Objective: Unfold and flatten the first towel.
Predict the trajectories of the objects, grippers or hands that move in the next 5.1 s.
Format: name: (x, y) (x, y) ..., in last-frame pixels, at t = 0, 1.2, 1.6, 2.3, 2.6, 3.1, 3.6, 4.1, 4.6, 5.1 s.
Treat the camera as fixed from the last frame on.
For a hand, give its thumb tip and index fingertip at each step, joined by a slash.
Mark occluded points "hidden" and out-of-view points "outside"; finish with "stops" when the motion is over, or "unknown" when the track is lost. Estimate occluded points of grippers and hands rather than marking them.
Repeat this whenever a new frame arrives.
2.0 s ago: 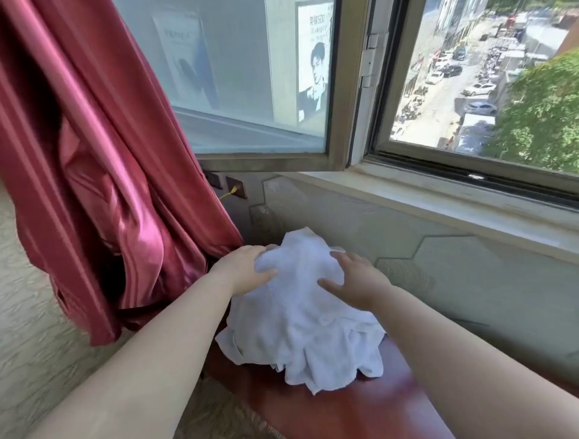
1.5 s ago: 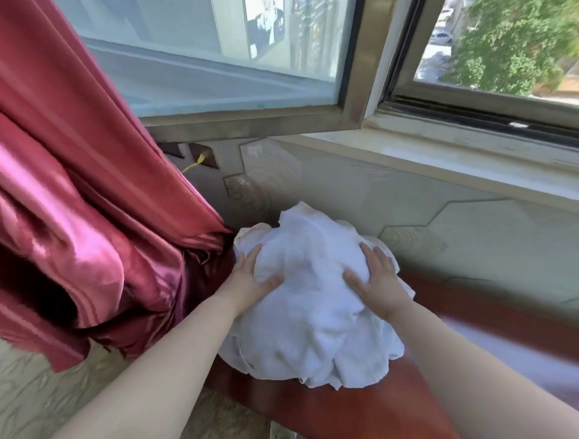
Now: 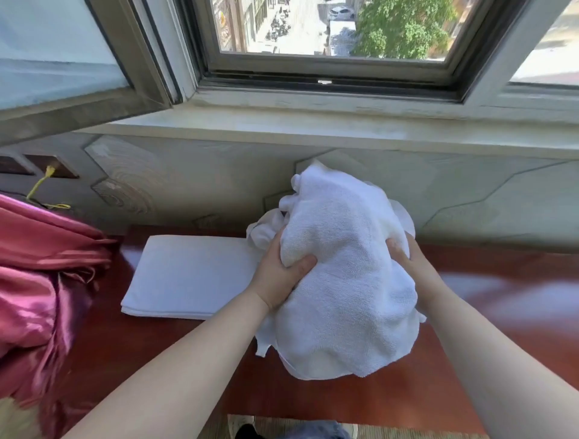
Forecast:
white bath towel: (342, 272) (330, 288) (370, 291) (357, 291) (395, 298) (488, 351) (479, 323) (458, 313) (497, 311) outside
pile of crumpled white towels: (335, 285) (318, 301) (287, 277) stops
left hand: (315, 258)/(300, 227) (302, 249)/(299, 248) (357, 244)/(358, 262) (307, 269)/(301, 248) (345, 263)/(349, 267) (506, 291)/(519, 295) (544, 355)/(509, 323) (556, 325)/(563, 329) (574, 309)/(559, 299) outside
right hand: (381, 235)/(381, 227) (368, 255)/(375, 259) (421, 252)/(427, 259) (441, 260)/(444, 268) (513, 279)/(512, 284) (513, 313)/(505, 295) (572, 300)/(563, 312) (570, 346)/(556, 311) outside outside

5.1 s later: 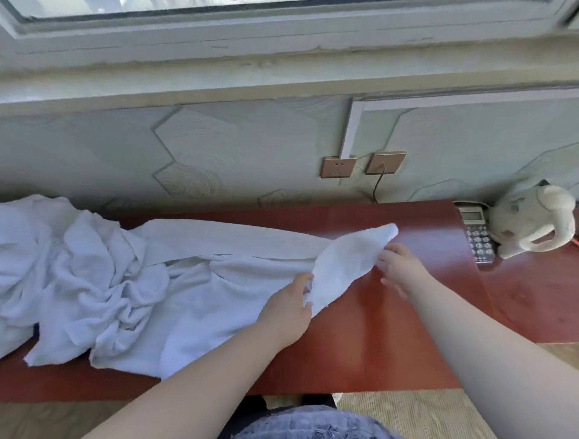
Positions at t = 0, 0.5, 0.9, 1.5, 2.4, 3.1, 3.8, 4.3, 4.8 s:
white bath towel: (199, 294) (233, 292) (284, 287) (274, 301) (242, 314) (167, 309) (183, 310) (204, 318) (185, 312)
left hand: (309, 301)/(313, 277) (375, 325)/(369, 335) (454, 336)/(462, 324) (327, 339)/(326, 325) (186, 288)/(180, 282) (100, 251)/(86, 241) (125, 282)/(116, 294) (139, 273)/(143, 266) (134, 259)/(124, 273)
right hand: (374, 254)/(375, 251) (371, 266)/(375, 266) (464, 267)/(468, 268) (377, 280)/(378, 254) (274, 287)/(273, 277) (143, 254)/(157, 236) (176, 244)/(178, 231) (164, 269)/(164, 270) (172, 239)/(184, 254)

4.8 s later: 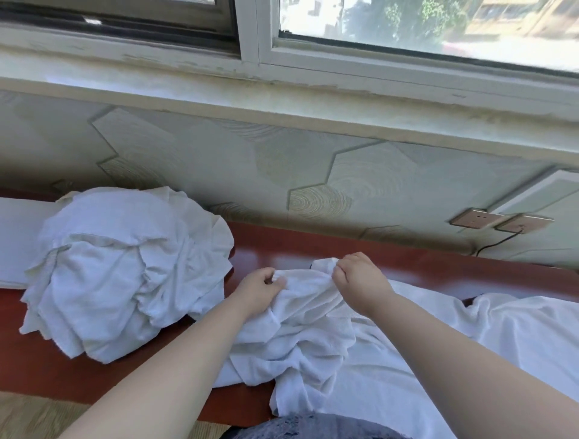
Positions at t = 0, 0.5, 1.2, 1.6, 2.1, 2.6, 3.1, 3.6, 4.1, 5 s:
white bath towel: (353, 348) (410, 364) (473, 351) (477, 363) (547, 380) (562, 416) (519, 427) (407, 378) (389, 376) (355, 380)
left hand: (285, 278)/(275, 290) (365, 248)/(351, 269) outside (558, 315)/(554, 329) (574, 301)/(575, 306) (540, 306)/(540, 304) (475, 315)/(476, 320) (318, 353)/(328, 365) (338, 358)/(348, 370) (250, 381)/(259, 380)
right hand: (340, 267)/(346, 285) (398, 276)/(398, 286) outside/(568, 326) outside outside (564, 311)/(564, 313) (495, 323)/(498, 327) (457, 367)/(470, 378) (418, 319)/(415, 300) (388, 346)/(389, 329)

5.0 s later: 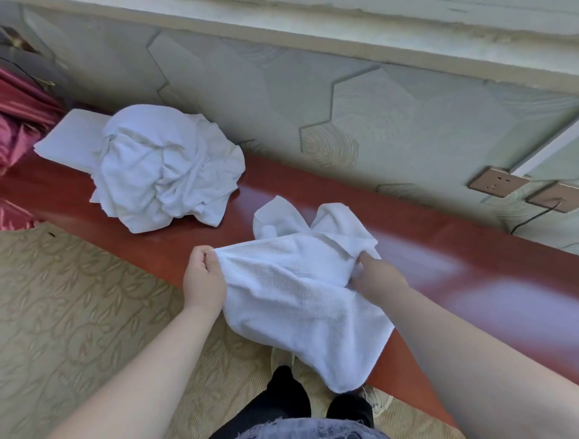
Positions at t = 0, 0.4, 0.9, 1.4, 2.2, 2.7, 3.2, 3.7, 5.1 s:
white bath towel: (303, 290) (297, 293) (262, 263) (275, 275) (260, 277) (259, 319) (274, 412) outside outside
left hand: (208, 252)/(217, 256) (210, 246)/(219, 248) (136, 210)/(147, 212) (185, 230)/(193, 233) (187, 214)/(189, 223) (124, 226)/(132, 227) (77, 240)/(94, 243) outside unknown
right hand: (351, 280)/(358, 267) (347, 247)/(342, 237) (303, 178)/(304, 162) (319, 259)/(320, 257) (373, 257)/(365, 256) (475, 311)/(465, 307) outside outside unknown

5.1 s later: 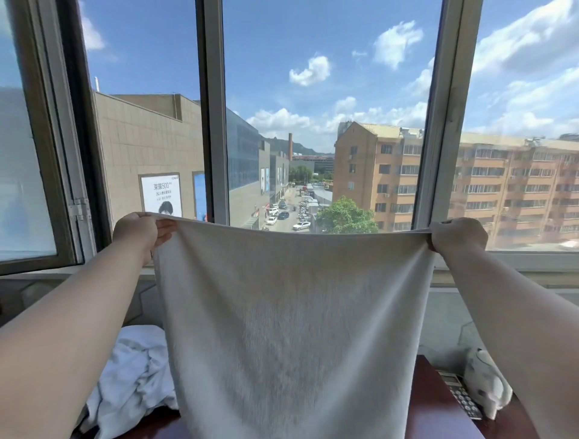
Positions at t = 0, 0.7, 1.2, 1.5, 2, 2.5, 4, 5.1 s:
white bath towel: (294, 330) (303, 338) (300, 326) (289, 339) (295, 386) outside (301, 382) (295, 404)
left hand: (153, 219)/(158, 219) (168, 230)/(176, 231) (170, 214)/(170, 220) (163, 229)/(164, 229) (124, 256)/(125, 258) (113, 307)/(112, 311) (245, 336)/(237, 320) (245, 370)/(238, 357)
right hand: (439, 231)/(436, 242) (433, 243)/(430, 243) (435, 224)/(439, 233) (438, 253)/(442, 256) (503, 283)/(494, 285) (512, 314)/(507, 318) (356, 325)/(365, 315) (328, 365)/(336, 357)

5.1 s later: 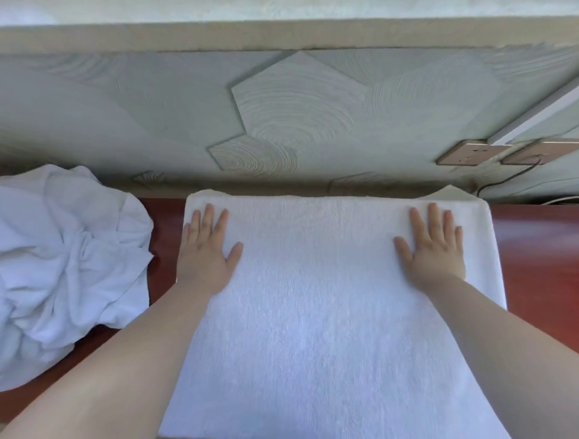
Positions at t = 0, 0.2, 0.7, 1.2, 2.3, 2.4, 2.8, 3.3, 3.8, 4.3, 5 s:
white bath towel: (330, 317) (335, 316) (337, 317) (336, 319) (327, 317) (324, 311) (337, 308) (341, 317) (354, 315) (358, 317) (362, 314)
left hand: (236, 243)/(221, 212) (246, 237)/(229, 207) (260, 246)/(250, 212) (252, 304)/(247, 265) (373, 342)/(383, 298) (405, 344)/(417, 300) (436, 348)/(454, 307) (446, 373)/(467, 334) (397, 252)/(392, 216) (360, 242)/(345, 210) (252, 239)/(232, 209)
right hand: (400, 237)/(416, 212) (384, 235)/(404, 212) (316, 256)/(326, 223) (331, 349)/(349, 306) (429, 348)/(453, 318) (440, 338)/(455, 310) (512, 295)/(503, 292) (521, 318)/(524, 333) (505, 244)/(508, 251) (426, 243)/(434, 214) (314, 243)/(328, 210)

